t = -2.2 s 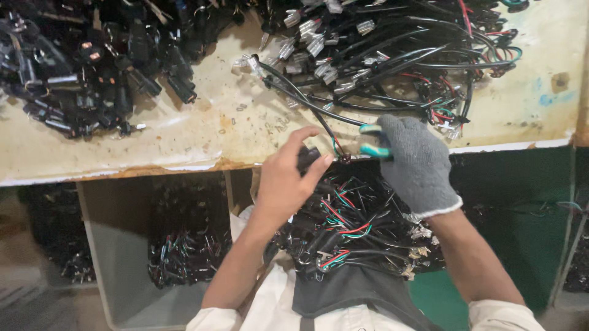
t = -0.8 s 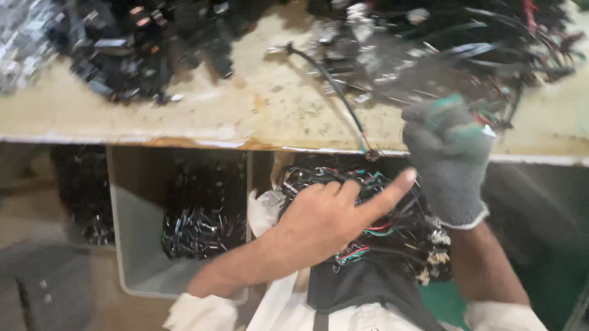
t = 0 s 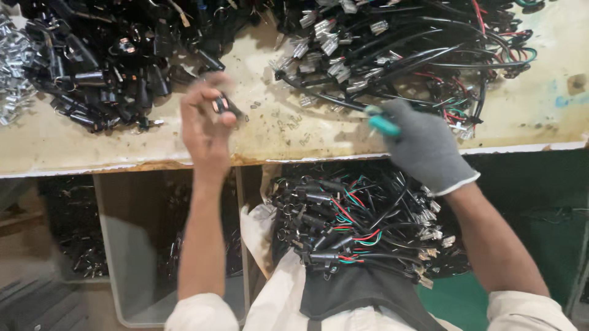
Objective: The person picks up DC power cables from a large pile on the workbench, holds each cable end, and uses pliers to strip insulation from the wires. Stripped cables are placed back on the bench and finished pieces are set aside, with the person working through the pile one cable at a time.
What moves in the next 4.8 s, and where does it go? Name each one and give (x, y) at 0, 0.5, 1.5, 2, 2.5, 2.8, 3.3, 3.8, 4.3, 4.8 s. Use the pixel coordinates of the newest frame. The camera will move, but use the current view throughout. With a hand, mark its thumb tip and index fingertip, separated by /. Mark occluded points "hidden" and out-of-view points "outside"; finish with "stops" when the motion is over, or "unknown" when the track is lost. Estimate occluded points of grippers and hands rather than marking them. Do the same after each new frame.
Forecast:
teal-handled pliers: (383, 122) (350, 241) (446, 121) (388, 146) (368, 145) (343, 252) (476, 220) (461, 112) (452, 153) (444, 135)
black cable with colored wires: (327, 98) (289, 142) hidden hidden hidden hidden hidden hidden hidden hidden
black cable with colored wires: hidden hidden hidden (329, 119) (325, 111) (315, 127) (306, 153) hidden hidden hidden
black cylindrical barrel: (225, 106) (327, 193) hidden hidden hidden hidden hidden hidden hidden hidden
black cylindrical barrel: hidden hidden hidden (219, 67) (329, 171) (334, 183) (326, 204) hidden hidden hidden
black cylindrical barrel: hidden hidden hidden hidden hidden hidden hidden hidden (192, 109) (345, 191)
left hand: (233, 110)/(218, 94) (345, 196)/(350, 182) (311, 193)/(314, 154) (217, 77)/(222, 57) (317, 175)/(337, 161) (342, 186)/(353, 180) (346, 212)/(351, 183) (232, 127)/(209, 97) (215, 110)/(184, 96) (358, 210)/(367, 176)
right hand: (385, 134)/(384, 111) (353, 207)/(352, 206) (453, 118)/(457, 96) (413, 163)/(401, 142) (385, 148)/(385, 131) (361, 218)/(357, 208) (369, 219)/(374, 190) (476, 100)/(482, 89) (455, 149)/(470, 140) (443, 137)/(465, 111)

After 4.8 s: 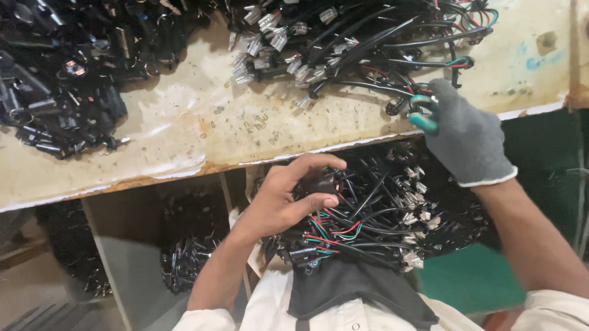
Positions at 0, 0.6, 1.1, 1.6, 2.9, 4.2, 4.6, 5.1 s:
teal-handled pliers: (423, 112) (474, 187) (382, 222) (475, 156) (361, 68) stops
bundle of wired black barrels: (359, 219) (359, 219) (359, 219) (359, 219) (346, 209) (359, 198) (365, 199) (357, 183)
black cable with colored wires: (364, 85) (336, 125) (341, 127) (341, 136) hidden hidden hidden hidden
black cylindrical barrel: (318, 185) (329, 194) (322, 198) (318, 210) hidden hidden hidden hidden
left hand: (333, 203)/(339, 167) (341, 204)/(339, 173) (335, 208)/(338, 184) (334, 224)/(332, 180) (352, 243)/(376, 175) (370, 210)/(389, 166) (377, 207)/(395, 150) (387, 204)/(391, 160)
right hand: (417, 115)/(434, 86) (374, 182)/(382, 166) (348, 200)/(353, 191) (412, 164)/(418, 165) (396, 156)/(394, 142) (367, 216)/(399, 177) (355, 232)/(388, 182) (342, 188)/(363, 132)

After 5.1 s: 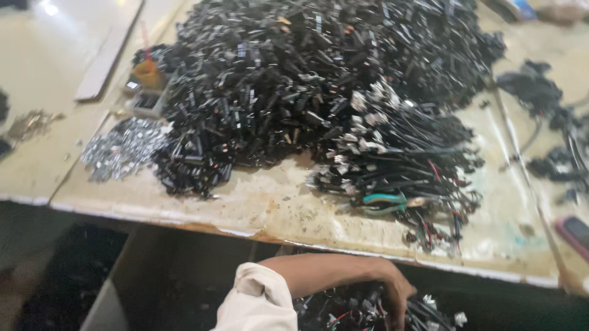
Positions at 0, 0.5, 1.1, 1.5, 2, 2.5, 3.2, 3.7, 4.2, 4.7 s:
teal-handled pliers: (391, 202) (391, 202) (391, 202) (391, 202) (391, 202) (391, 202) (391, 202) (391, 202) (391, 213) (403, 96)
bundle of wired black barrels: (373, 311) (378, 304) (264, 318) (145, 261) outside stops
left hand: outside/(408, 312) (404, 326)/(435, 270) (346, 273)/(333, 212) (178, 277)/(136, 273) (226, 297)/(239, 293) (271, 282)/(269, 289) (302, 216)/(300, 206) (300, 278)/(300, 273) (380, 222)/(382, 202) (397, 229)/(410, 201)
right hand: (359, 304)/(386, 256) (356, 288)/(365, 237) (243, 300)/(233, 252) (146, 295)/(117, 265) (177, 301)/(179, 299) (311, 259)/(310, 244) (370, 240)/(378, 227) (369, 294)/(367, 282) (399, 220)/(402, 200) (396, 96)/(411, 97)

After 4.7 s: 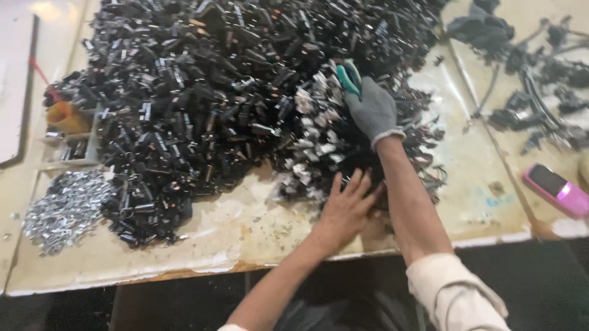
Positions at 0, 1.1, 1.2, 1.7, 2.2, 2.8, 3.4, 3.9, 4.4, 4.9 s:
teal-handled pliers: (349, 79) (378, 91) (460, 112) (347, 179) (336, 247) (357, 272) (393, 225) (342, 247) (369, 214) (385, 241)
black cable with colored wires: hidden hidden hidden (318, 162) (311, 189) (271, 232) (313, 250) (345, 274) stops
black cable with colored wires: hidden hidden hidden hidden hidden hidden hidden (314, 247) (319, 239) (323, 231)
black cylindrical barrel: hidden hidden hidden (215, 215) (306, 266) (317, 282) (308, 288) (300, 294) (300, 294) hidden
black cylindrical barrel: hidden hidden hidden hidden hidden hidden hidden hidden (234, 211) (289, 282)
left hand: (375, 212)/(382, 182) (307, 235)/(318, 216) (253, 221)/(254, 224) (227, 203)/(214, 203) (310, 277)/(315, 259) (330, 290)/(326, 270) (338, 321)/(339, 278) (248, 236)/(233, 211) (237, 220)/(222, 193) (287, 289)/(302, 270)
right hand: (343, 81)/(359, 77) (376, 93)/(405, 71) (426, 108)/(434, 102) (355, 173)/(359, 170) (346, 257)/(348, 243) (337, 277)/(339, 276) (371, 213)/(373, 197) (365, 222)/(352, 204) (382, 220)/(368, 192) (388, 231)/(383, 211)

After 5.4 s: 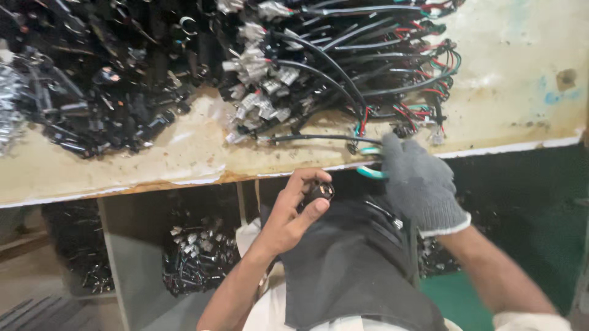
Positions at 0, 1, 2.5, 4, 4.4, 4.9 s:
teal-handled pliers: (372, 162) (477, 176) (355, 162) (354, 212) (486, 178) (434, 136)
black cable with colored wires: (324, 138) (302, 184) (344, 204) hidden hidden hidden
black cable with colored wires: (318, 74) (318, 74) (294, 153) (282, 221) (286, 198) (294, 209)
black cylindrical barrel: (319, 192) (340, 220) hidden hidden hidden hidden
black cylindrical barrel: hidden hidden (234, 160) (310, 203) (319, 211) (300, 215)
left hand: (327, 200)/(327, 176) (357, 233)/(353, 191) (247, 162)/(231, 150) (323, 207)/(332, 190) (323, 216)/(334, 211) (332, 229)/(355, 192)
right hand: (393, 165)/(393, 143) (395, 194)/(387, 175) (366, 168)/(355, 151) (337, 210)/(332, 193) (411, 180)/(405, 197) (390, 143)/(392, 140)

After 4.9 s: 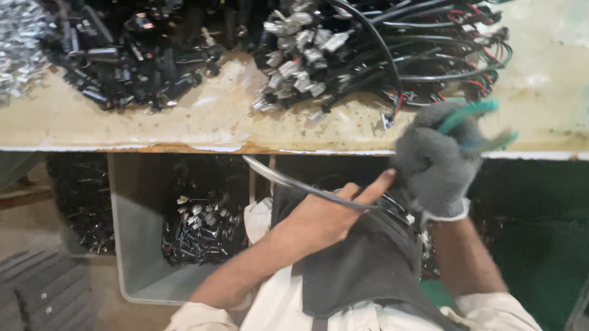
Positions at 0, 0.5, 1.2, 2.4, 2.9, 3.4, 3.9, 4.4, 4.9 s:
teal-handled pliers: (474, 129) (370, 138) (444, 150) (390, 87) (464, 130) (446, 108) (456, 107) (433, 138) (424, 141)
black cable with colored wires: (308, 190) (366, 194) hidden hidden hidden hidden hidden hidden hidden
black cable with colored wires: (382, 44) (378, 46) (379, 64) (378, 200) hidden hidden hidden hidden hidden
black cylindrical barrel: (315, 197) (297, 199) hidden hidden hidden hidden hidden hidden hidden
black cylindrical barrel: hidden hidden hidden hidden hidden hidden hidden (235, 44) (226, 69)
left hand: (343, 215)/(373, 181) (252, 79)/(253, 45) (347, 176)/(351, 152) (326, 204)/(340, 177) (404, 284)/(449, 281) (356, 255)/(388, 251) (254, 39)/(240, 4) (252, 48)/(242, 25) (238, 77)/(225, 53)
right hand: (424, 132)/(426, 129) (380, 151)/(383, 128) (404, 151)/(400, 149) (374, 94)/(380, 72) (468, 120)/(476, 97) (462, 119)/(457, 87) (443, 98)/(445, 89) (424, 138)/(442, 125) (420, 145)/(436, 133)

